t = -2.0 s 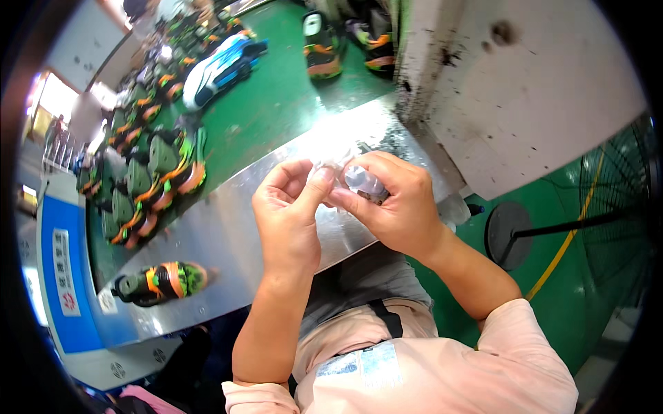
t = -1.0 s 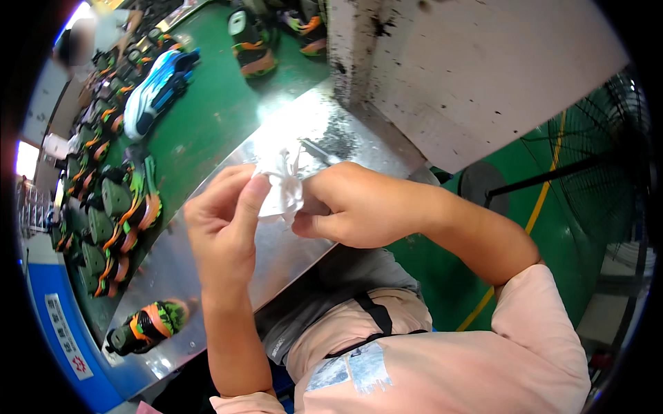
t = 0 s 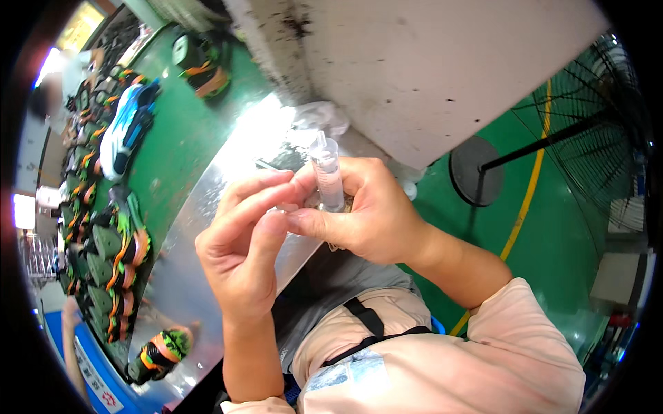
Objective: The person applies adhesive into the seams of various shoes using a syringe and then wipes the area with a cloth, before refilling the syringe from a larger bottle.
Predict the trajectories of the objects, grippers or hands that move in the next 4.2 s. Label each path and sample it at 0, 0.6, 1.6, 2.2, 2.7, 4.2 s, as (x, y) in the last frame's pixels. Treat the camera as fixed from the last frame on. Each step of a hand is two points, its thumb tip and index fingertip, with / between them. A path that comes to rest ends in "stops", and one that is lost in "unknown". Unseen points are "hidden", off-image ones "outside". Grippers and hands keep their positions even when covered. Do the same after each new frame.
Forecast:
clear syringe with padded grips: (329, 181) (206, 280) (153, 275) (130, 233) (144, 231) (249, 261)
black, green and orange sneaker: (159, 356) (159, 356) (159, 356) (159, 356) (164, 335) (203, 344)
left hand: (272, 214)/(283, 185) (129, 283)/(144, 271) (113, 307)/(118, 268) (135, 358)/(123, 359) (129, 329)/(139, 341) (202, 378)/(201, 371)
right hand: (290, 220)/(293, 206) (213, 297)/(200, 267) (162, 301)/(150, 269) (138, 249)/(130, 231) (148, 240)/(139, 221) (274, 331)/(260, 239)

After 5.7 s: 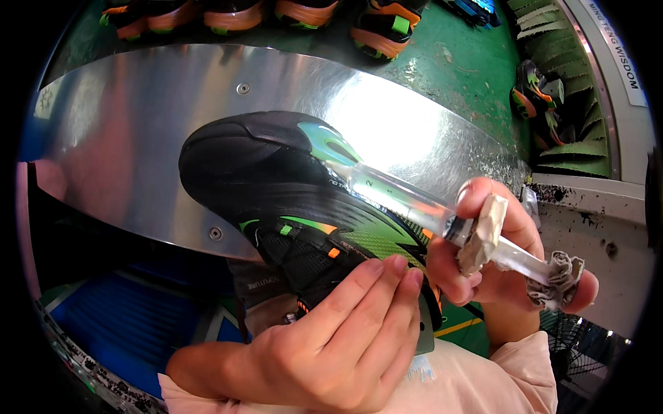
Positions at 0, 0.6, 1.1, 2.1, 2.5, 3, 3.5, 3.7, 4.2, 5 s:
clear syringe with padded grips: (451, 226) (485, 278) (510, 300) (485, 298) (498, 318) (504, 278) (516, 251) (500, 254) (535, 237) (498, 254)
black, green and orange sneaker: (300, 212) (318, 239) (318, 240) (313, 219) (323, 221) (403, 221) (440, 199) (424, 195) (550, 98) (528, 90)
black, green and orange sneaker: (385, 28) (385, 28) (385, 28) (385, 28) (385, 28) (385, 28) (385, 28) (385, 28) (385, 28) (439, 40)
left hand: (410, 337)/(413, 316) (362, 335)/(374, 325) (354, 336)/(363, 328) (371, 353)/(371, 332) (386, 349)/(388, 330) (438, 299)/(463, 271) (484, 177)/(486, 102) (480, 156)/(466, 88) (582, 106)/(591, 106) (462, 21)/outside
right hand: (615, 283)/(452, 183) (585, 301)/(488, 270) (563, 316)/(487, 272) unknown

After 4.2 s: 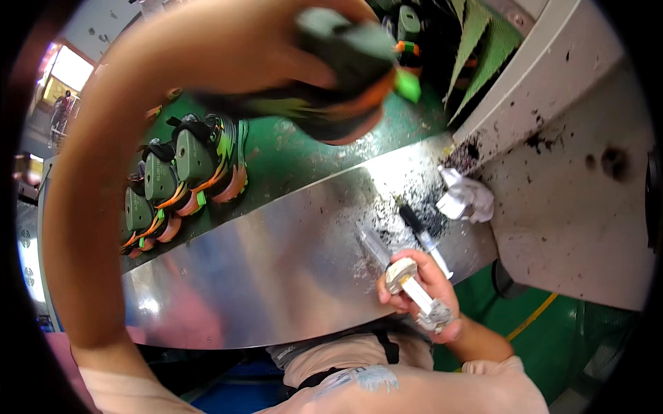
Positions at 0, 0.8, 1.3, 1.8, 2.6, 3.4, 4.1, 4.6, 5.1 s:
clear syringe with padded grips: (397, 271) (376, 298) (380, 301) (302, 332) (194, 335) (258, 370) (187, 373) stops
black, green and orange sneaker: (316, 93) (365, 68) stops
black, green and orange sneaker: (212, 157) (193, 209) (216, 326) (208, 340) (203, 337) (232, 348) (228, 343) (216, 340) (214, 338)
left hand: (297, 79)/(338, 32) (162, 231)/(156, 170) (208, 353)/(185, 302) (232, 376)/(233, 374) (228, 393)/(225, 388) (255, 392)/(257, 390) (256, 395)/(256, 392) (236, 398)/(238, 394) (235, 395)/(239, 390)
right hand: (462, 335)/(389, 250) (366, 353)/(368, 276) (373, 349)/(374, 278) (296, 374)/(329, 290) (156, 351)/(193, 319) outside/(260, 356) (151, 372)/(228, 362) (179, 378)/(208, 356) (174, 374)/(213, 367)

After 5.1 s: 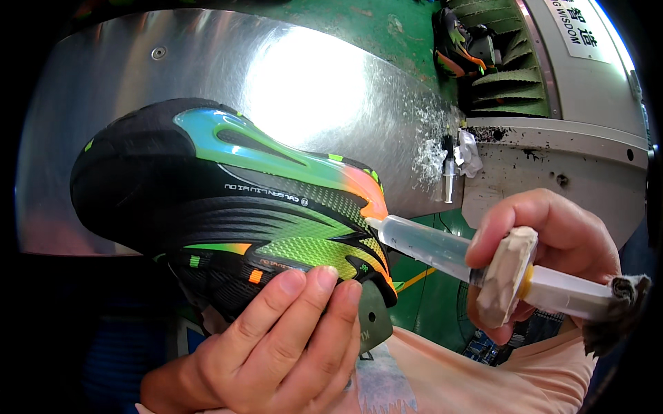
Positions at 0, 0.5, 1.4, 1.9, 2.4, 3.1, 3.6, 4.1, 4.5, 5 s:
clear syringe with padded grips: (482, 269) (497, 239) (458, 211) (421, 171) (398, 167) stops
syringe of black adhesive: (449, 166) (449, 166) (449, 166) (449, 166) (449, 174) (475, 189) (267, 128) (205, 206) (306, 258) (420, 318)
black, green and orange sneaker: (236, 207) (286, 204) (432, 141) (342, 132) (349, 163) (217, 235) (147, 246) (148, 246) (162, 259) (177, 293)
left hand: (343, 345)/(349, 326) (346, 327)/(353, 319) (423, 119)/(413, 32) outside (224, 162)/(354, 37) (203, 343)/(214, 325) (212, 363)/(221, 342) (214, 377)/(223, 357) (210, 370)/(215, 358) (198, 386)/(189, 380)
right hand: (530, 266)/(480, 227) (609, 257)/(482, 224) (502, 235)/(410, 200) (424, 248)/(432, 162) (449, 195)/(458, 173) (487, 202)/(478, 176) unknown

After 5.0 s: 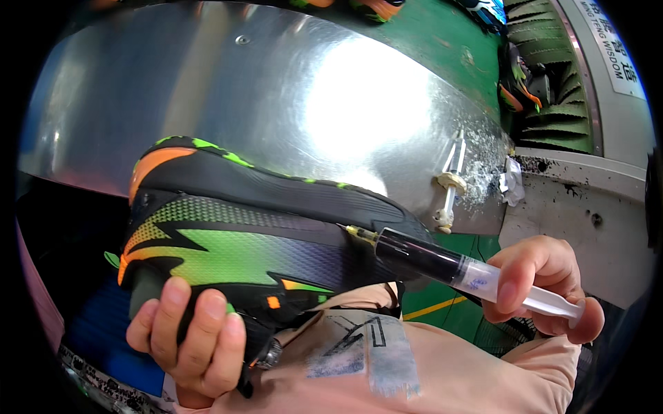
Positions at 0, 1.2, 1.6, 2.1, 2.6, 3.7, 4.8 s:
syringe of black adhesive: (468, 274) (478, 193) (480, 191) (483, 213) (440, 255) (485, 137) (471, 121)
black, green and orange sneaker: (259, 233) (350, 160) (389, 162) (397, 176) (401, 184) (364, 193) (332, 185)
left hand: (240, 329)/(235, 319) (315, 219)/(266, 80) (384, 227)/(360, 160) (405, 241)/(368, 221) (399, 225)/(374, 190) (347, 309)/(234, 259) (266, 276)/(162, 208)
right hand: (618, 321)/(503, 291) (543, 217)/(455, 199) (545, 231)/(457, 195) (524, 283)/(467, 211) (457, 371)/(442, 280) (481, 149)/(490, 114) (462, 119)/(479, 98)

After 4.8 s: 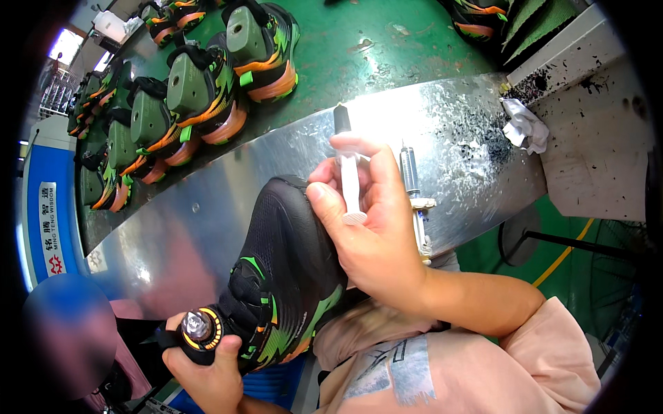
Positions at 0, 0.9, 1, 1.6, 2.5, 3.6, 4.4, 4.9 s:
syringe of black adhesive: (347, 160) (518, 155) (519, 154) (507, 182) (167, 301) (274, 352) (398, 277) (406, 237)
black, green and orange sneaker: (282, 274) outside outside outside outside outside outside hidden
black, green and orange sneaker: (262, 50) (262, 50) (262, 50) (213, 242) (246, 306) (260, 320) (261, 297) (263, 285)
left hand: (228, 342)/(191, 322) outside outside (175, 310)/(140, 252) (231, 356)/(234, 349) (239, 373)/(235, 363) (191, 336)/(179, 315) (221, 346)/(162, 296)
right hand: (312, 187)/(333, 134) (555, 247)/(516, 165) (555, 246)/(516, 165) (520, 234)/(499, 173) (75, 237)/(145, 303) outside/(272, 363) (572, 248)/(426, 276) (519, 222)/(401, 247)

